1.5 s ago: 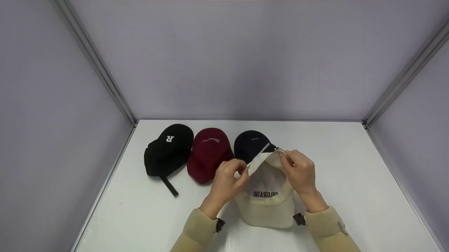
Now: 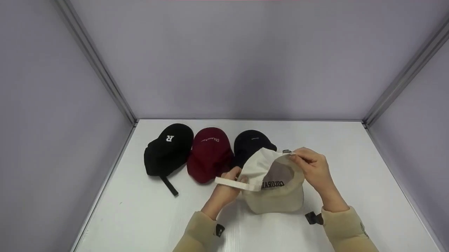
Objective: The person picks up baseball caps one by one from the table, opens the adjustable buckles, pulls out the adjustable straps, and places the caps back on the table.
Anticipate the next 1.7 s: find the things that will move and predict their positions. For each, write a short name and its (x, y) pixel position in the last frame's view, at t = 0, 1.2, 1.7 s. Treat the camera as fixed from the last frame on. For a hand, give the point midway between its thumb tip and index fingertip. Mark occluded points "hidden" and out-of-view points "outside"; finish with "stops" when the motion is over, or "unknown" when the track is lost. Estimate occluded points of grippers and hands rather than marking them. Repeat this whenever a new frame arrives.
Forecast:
white baseball cap: (271, 179) (265, 163) (272, 166)
left hand: (245, 178) (241, 167) (247, 170)

